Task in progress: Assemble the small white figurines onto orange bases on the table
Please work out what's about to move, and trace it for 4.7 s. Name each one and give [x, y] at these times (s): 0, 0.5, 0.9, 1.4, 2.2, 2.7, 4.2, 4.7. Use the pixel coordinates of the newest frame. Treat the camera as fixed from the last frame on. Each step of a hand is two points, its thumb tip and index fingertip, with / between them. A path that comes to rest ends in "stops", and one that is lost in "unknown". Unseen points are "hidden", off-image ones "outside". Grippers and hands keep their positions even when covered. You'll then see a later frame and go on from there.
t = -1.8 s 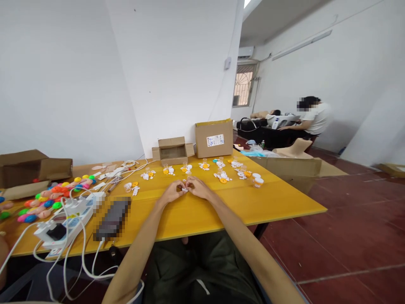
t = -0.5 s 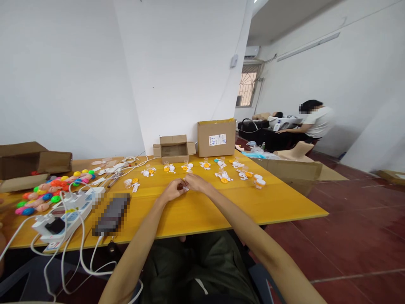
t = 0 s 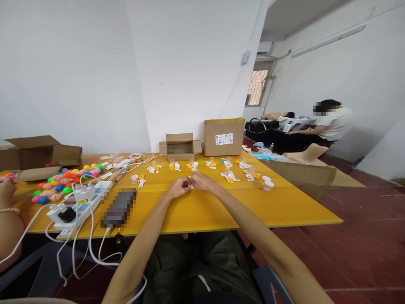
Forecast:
right hand: [191, 185]/[191, 187] [191, 185]/[191, 187] [199, 183]/[196, 185] [201, 183]/[197, 184] [193, 186]/[190, 188] stops

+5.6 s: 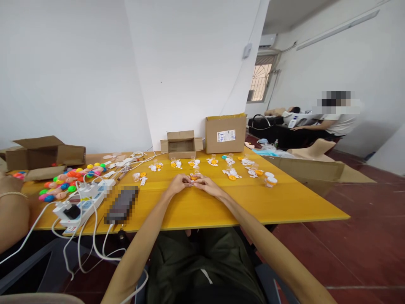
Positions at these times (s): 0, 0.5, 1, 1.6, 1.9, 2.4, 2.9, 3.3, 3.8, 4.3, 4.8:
right hand: [191, 185]/[189, 185] [191, 185]/[188, 185] [190, 183]/[189, 185] [189, 182]/[190, 184] [188, 182]/[190, 185] [187, 183]/[189, 184] [188, 180]/[190, 183] [190, 177]/[191, 181] [192, 178]/[192, 181] [195, 181]/[194, 184] [197, 180]/[194, 182]

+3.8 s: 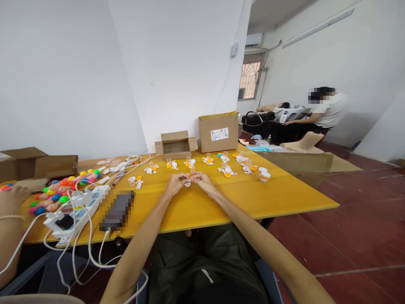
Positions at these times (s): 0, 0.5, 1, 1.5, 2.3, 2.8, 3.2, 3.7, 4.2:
right hand: [188, 179]/[189, 181] [191, 182]/[191, 184] [194, 180]/[191, 183] [199, 183]/[192, 182] [196, 185]/[188, 184] [188, 189]/[186, 182] [189, 187]/[187, 183] stops

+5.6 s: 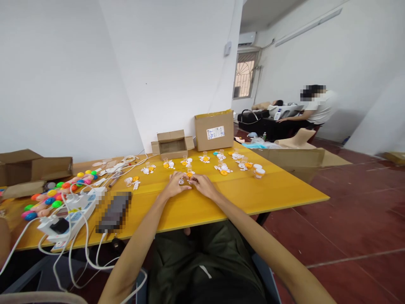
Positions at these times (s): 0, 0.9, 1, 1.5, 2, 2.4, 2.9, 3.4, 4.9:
left hand: [191, 188]/[188, 181] [191, 186]/[189, 186] [191, 186]/[189, 186] [190, 186]/[189, 186] [189, 186]/[189, 185] [188, 185]/[189, 185] [187, 185]/[188, 185] [188, 185]/[189, 186] [181, 176]/[184, 176]
right hand: [189, 182]/[188, 185] [188, 184]/[187, 186] [189, 183]/[187, 185] [188, 185]/[187, 186] [192, 181]/[189, 182] [192, 179]/[189, 181] [195, 184]/[188, 183] [196, 181]/[188, 179] [188, 180]/[187, 170]

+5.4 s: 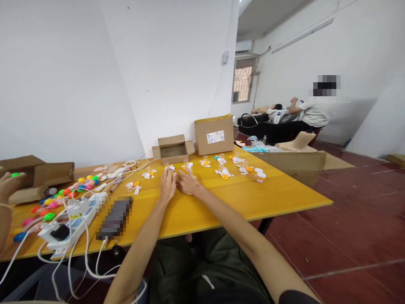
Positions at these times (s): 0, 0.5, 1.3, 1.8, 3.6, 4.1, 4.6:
left hand: [174, 174]/[177, 172] [175, 175]/[178, 174] [176, 176]/[179, 175] [176, 176]/[178, 175] [180, 185]/[184, 184] stops
right hand: [175, 186]/[174, 186] [180, 181]/[180, 182] [194, 177]/[193, 177] [191, 179]/[189, 174] [250, 173]/[250, 170] [254, 178]/[263, 170] unknown

